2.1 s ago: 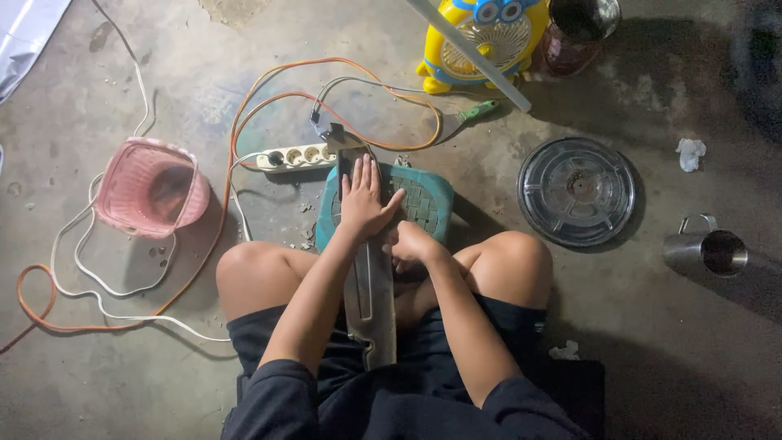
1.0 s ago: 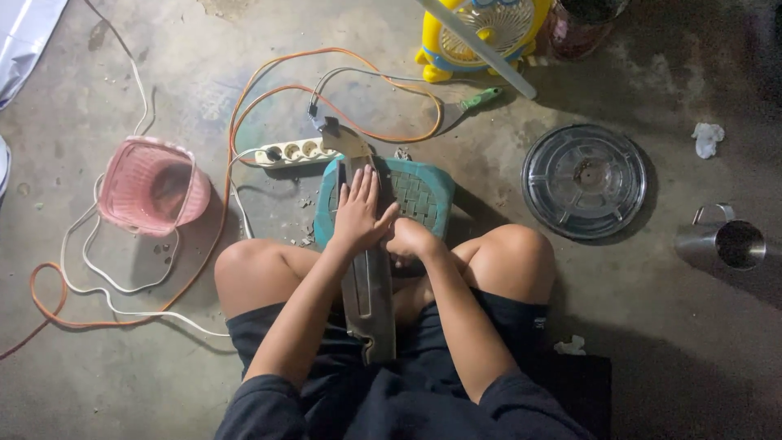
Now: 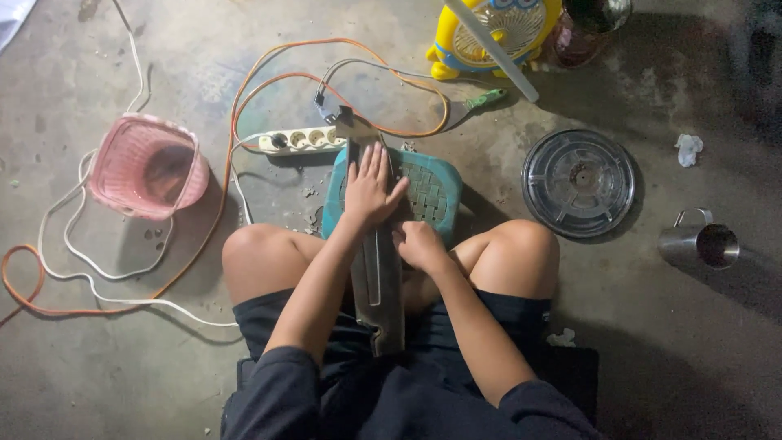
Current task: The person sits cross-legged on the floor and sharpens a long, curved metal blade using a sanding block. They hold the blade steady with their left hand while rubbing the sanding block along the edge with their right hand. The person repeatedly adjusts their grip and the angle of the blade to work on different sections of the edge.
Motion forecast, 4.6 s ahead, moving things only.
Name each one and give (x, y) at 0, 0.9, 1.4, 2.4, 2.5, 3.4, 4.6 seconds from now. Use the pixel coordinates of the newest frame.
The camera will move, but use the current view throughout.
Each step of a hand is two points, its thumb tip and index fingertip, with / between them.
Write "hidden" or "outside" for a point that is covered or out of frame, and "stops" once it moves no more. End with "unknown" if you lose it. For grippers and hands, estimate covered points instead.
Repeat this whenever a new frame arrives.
dark sanding block: (365, 158) (354, 131) (362, 144) (344, 126) (362, 142) (367, 149) (361, 151)
left hand: (408, 180)/(384, 150) (413, 146)/(371, 123) (423, 159)/(377, 135) (404, 145)/(360, 117) (422, 170)/(380, 133) (426, 177)/(382, 139) (418, 182)/(379, 143)
right hand: (406, 240)/(404, 241) (394, 232)/(400, 239) (391, 234)/(401, 242) (394, 237)/(399, 239) (395, 239)/(400, 239) (394, 237)/(402, 243) (399, 243)/(402, 244)

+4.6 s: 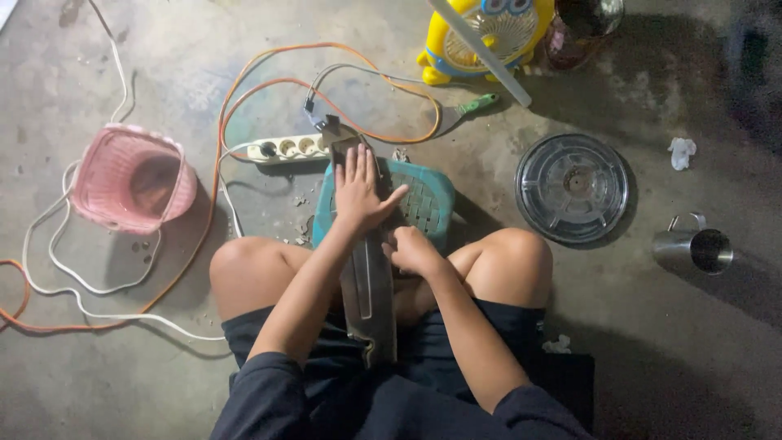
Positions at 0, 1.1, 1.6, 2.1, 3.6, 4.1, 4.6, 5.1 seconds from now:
dark sanding block: (351, 160) (341, 144) (343, 146) (342, 146) (365, 181) stops
left hand: (408, 190)/(368, 152) (400, 165)/(358, 135) (395, 162)/(360, 137) (394, 165)/(358, 136) (409, 207)/(381, 170) (383, 197)/(383, 182) (374, 201)/(371, 181) (374, 200)/(380, 174)

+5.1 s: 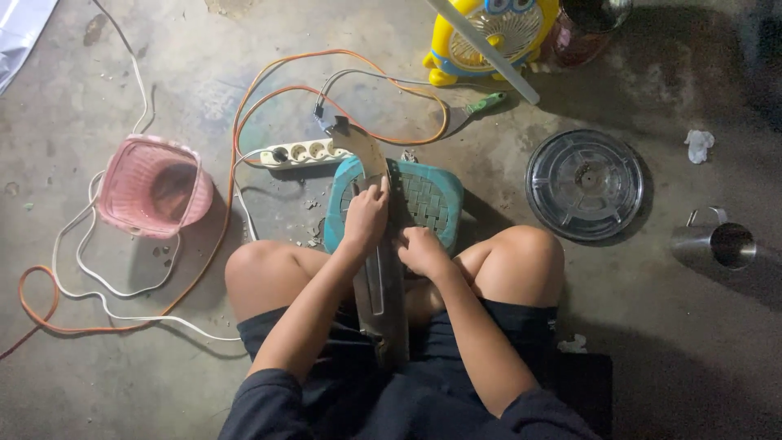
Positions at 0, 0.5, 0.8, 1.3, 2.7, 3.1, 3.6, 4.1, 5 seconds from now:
dark sanding block: (369, 185) (367, 183) (364, 174) (365, 182) (363, 170) (360, 163) stops
left hand: (380, 203)/(385, 176) (380, 205)/(382, 171) (381, 194)/(378, 162) (379, 203)/(380, 171) (377, 188)/(377, 158) (374, 187)/(374, 154) (370, 186)/(370, 153) (374, 186)/(372, 154) (376, 183)/(374, 151)
right hand: (404, 245)/(405, 249) (401, 248)/(403, 249) (400, 244)/(402, 246) (401, 246)/(403, 247) (399, 245)/(401, 251) (395, 249)/(398, 250) (394, 250)/(395, 253) (393, 247)/(396, 253) (388, 243)/(392, 247)

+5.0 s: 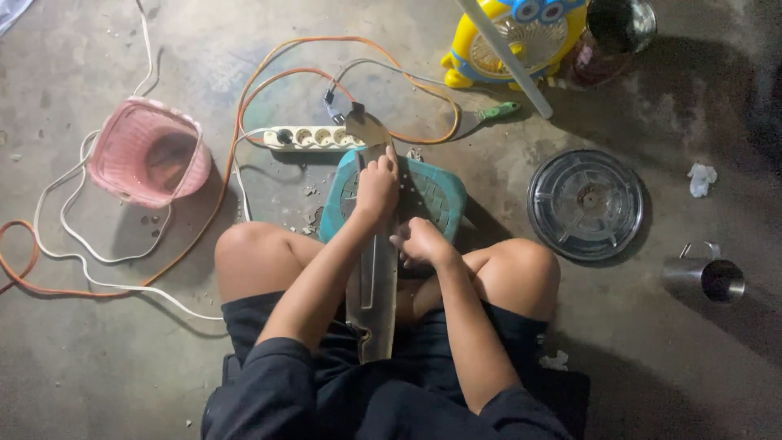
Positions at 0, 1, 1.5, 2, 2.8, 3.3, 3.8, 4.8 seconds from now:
dark sanding block: (373, 155) (372, 159) (375, 166) (377, 172) (373, 155) stops
left hand: (388, 180)/(389, 147) (387, 182)/(387, 151) (388, 192)/(390, 158) (390, 202)/(392, 165) (389, 176)/(388, 146) (390, 181)/(389, 149) stops

